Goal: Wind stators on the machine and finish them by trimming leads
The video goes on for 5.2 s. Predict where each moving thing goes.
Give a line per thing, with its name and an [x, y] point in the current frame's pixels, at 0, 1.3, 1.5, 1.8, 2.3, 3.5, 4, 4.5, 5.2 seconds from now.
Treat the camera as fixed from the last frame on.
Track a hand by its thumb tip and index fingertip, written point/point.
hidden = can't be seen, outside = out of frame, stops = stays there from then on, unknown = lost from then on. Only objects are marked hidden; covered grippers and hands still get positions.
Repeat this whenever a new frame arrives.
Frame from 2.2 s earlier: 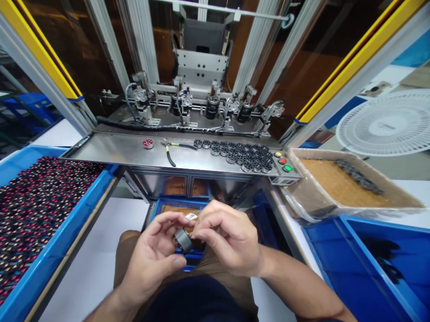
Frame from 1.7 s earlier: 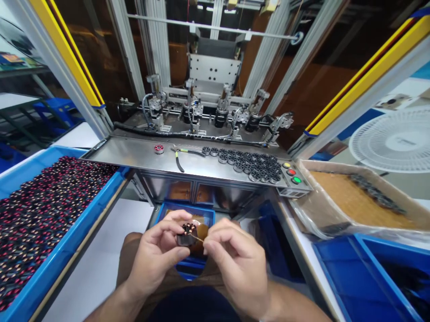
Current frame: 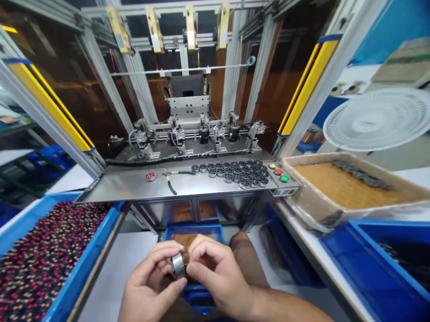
copper-wound stator: [178, 265] [140, 259] [135, 263] [136, 262] [157, 264] [155, 273] [157, 273] [161, 278] [156, 272]
green and black wire cutters: [171, 177] [169, 180] [172, 181] [187, 192] [197, 294] [187, 298] [190, 293] [191, 294] [204, 278]
left hand: [184, 278]/[179, 255] [134, 262]/[136, 249] [129, 263]/[132, 255] [134, 271]/[135, 249] [161, 273]/[156, 250] [152, 278]/[153, 268] [154, 280]/[157, 268] [156, 287]/[160, 274] [156, 281]/[156, 267]
right hand: [187, 267]/[193, 271] [165, 190]/[170, 176] [169, 186]/[170, 179] [191, 194]/[183, 189] [209, 320]/[184, 275] [205, 320]/[174, 277] [204, 315]/[175, 274] [205, 316]/[174, 280] [211, 310]/[196, 270]

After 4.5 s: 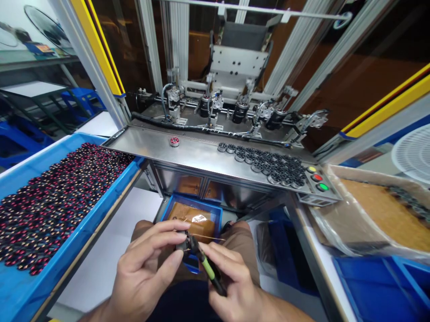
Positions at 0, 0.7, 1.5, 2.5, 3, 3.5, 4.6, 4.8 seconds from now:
copper-wound stator: [183, 243] [178, 236] [178, 239] [172, 236] [31, 252] outside hidden hidden
green and black wire cutters: [208, 267] [222, 257] [213, 279] [209, 248] [204, 190] [200, 147] stops
left hand: [176, 249]/[185, 241] [174, 243]/[181, 232] [168, 248]/[172, 235] [164, 245]/[175, 243] [43, 252]/[21, 230] outside [122, 151]/[120, 147] [168, 138]/[167, 134]
right hand: [215, 288]/[193, 248] [223, 286]/[213, 246] outside/[200, 260] [220, 267]/[208, 235] unknown

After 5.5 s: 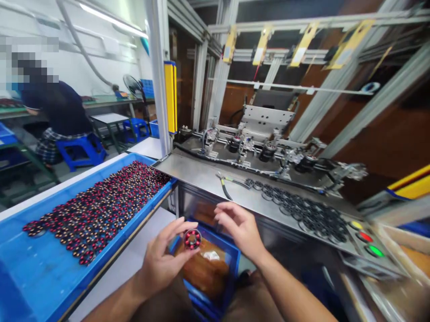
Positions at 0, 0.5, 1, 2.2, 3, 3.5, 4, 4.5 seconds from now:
red-wound stator: [192, 239] [201, 274] [208, 273] [210, 276] [211, 277] [210, 285] [208, 284] [205, 280]
left hand: [192, 248]/[182, 218] [203, 284]/[195, 240] [204, 274]/[210, 249] [219, 292]/[214, 243] [221, 293]/[222, 261] [216, 296]/[221, 270] [213, 291]/[219, 269] [215, 289]/[214, 263]
right hand: [218, 212]/[216, 209] [241, 304]/[240, 308] [214, 300]/[208, 301] [222, 301]/[227, 310] [234, 282]/[237, 293] [231, 294]/[234, 288] [229, 286]/[232, 278] [229, 295]/[230, 291]

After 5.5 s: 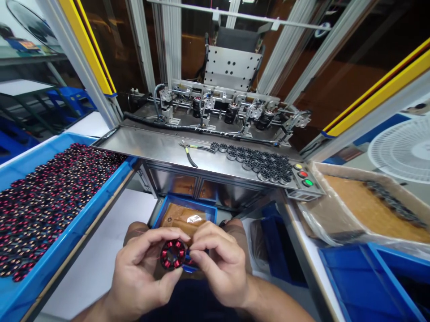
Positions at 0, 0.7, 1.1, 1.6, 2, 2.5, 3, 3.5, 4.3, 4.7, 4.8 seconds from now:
red-wound stator: [173, 254] [181, 263] [184, 257] [181, 255] [184, 243] [186, 236] [186, 243] [187, 247] [187, 249] [189, 254] [192, 254]
left hand: [179, 260]/[179, 239] [187, 276]/[190, 245] [190, 273]/[193, 243] [191, 264]/[176, 240] [186, 267]/[187, 225] [171, 254]/[189, 229] [165, 267]/[171, 232] [188, 268]/[182, 241] [187, 261]/[182, 238] [185, 277]/[189, 242] [190, 264]/[199, 250]
right hand: [193, 254]/[191, 255] [188, 294]/[185, 267] [194, 278]/[192, 273] [204, 263]/[197, 260] [204, 245]/[197, 251] [204, 241]/[199, 251] [202, 244]/[199, 251] [204, 238]/[203, 254] [196, 232]/[199, 248] [205, 251]/[201, 255] [207, 256]/[201, 257]

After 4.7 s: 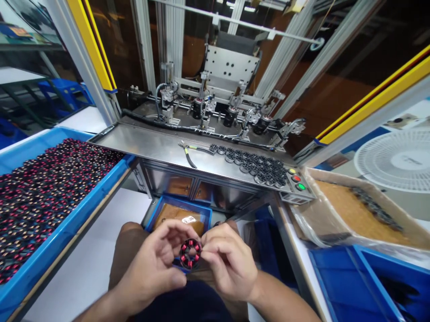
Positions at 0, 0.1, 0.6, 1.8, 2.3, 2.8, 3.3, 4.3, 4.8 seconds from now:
red-wound stator: [190, 254] [193, 254] [194, 253] [193, 245] [188, 257] [195, 246] [186, 222] [192, 234] [187, 228]
left hand: [187, 277]/[190, 243] [192, 264]/[199, 250] [191, 263]/[196, 247] [192, 251]/[203, 238] [190, 233]/[209, 263] [188, 254]/[186, 221] [185, 239]/[182, 219] [194, 242]/[196, 221] [183, 232]/[189, 220]
right hand: [206, 251]/[202, 255] [209, 256]/[203, 257] [206, 268]/[205, 247] [212, 239]/[208, 247] [210, 238]/[207, 245] [207, 231]/[206, 237] [193, 242]/[193, 256] [205, 254]/[211, 226] [201, 243]/[195, 242]

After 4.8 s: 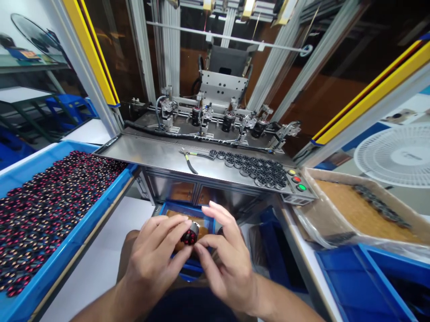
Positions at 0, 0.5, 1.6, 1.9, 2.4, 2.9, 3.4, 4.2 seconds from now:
red-wound stator: [190, 233] [183, 235] [181, 250] [182, 246] [176, 242] [142, 236] [142, 231] [166, 233]
green and black wire cutters: [191, 158] [191, 158] [191, 158] [191, 158] [191, 158] [189, 157] [206, 204] [193, 269]
left hand: [187, 237]/[192, 225] [182, 239]/[184, 229] [181, 258]/[184, 239] [185, 255]/[186, 234] [177, 249]/[174, 230] [146, 243]/[140, 224] [146, 238]/[142, 219] [170, 241]/[167, 221]
right hand: [204, 247]/[198, 246] [198, 246]/[193, 245] [207, 254]/[208, 246] [207, 264]/[196, 259] [211, 245]/[208, 245] [185, 167]/[189, 156] [201, 220]/[195, 205] [198, 285]/[180, 253]

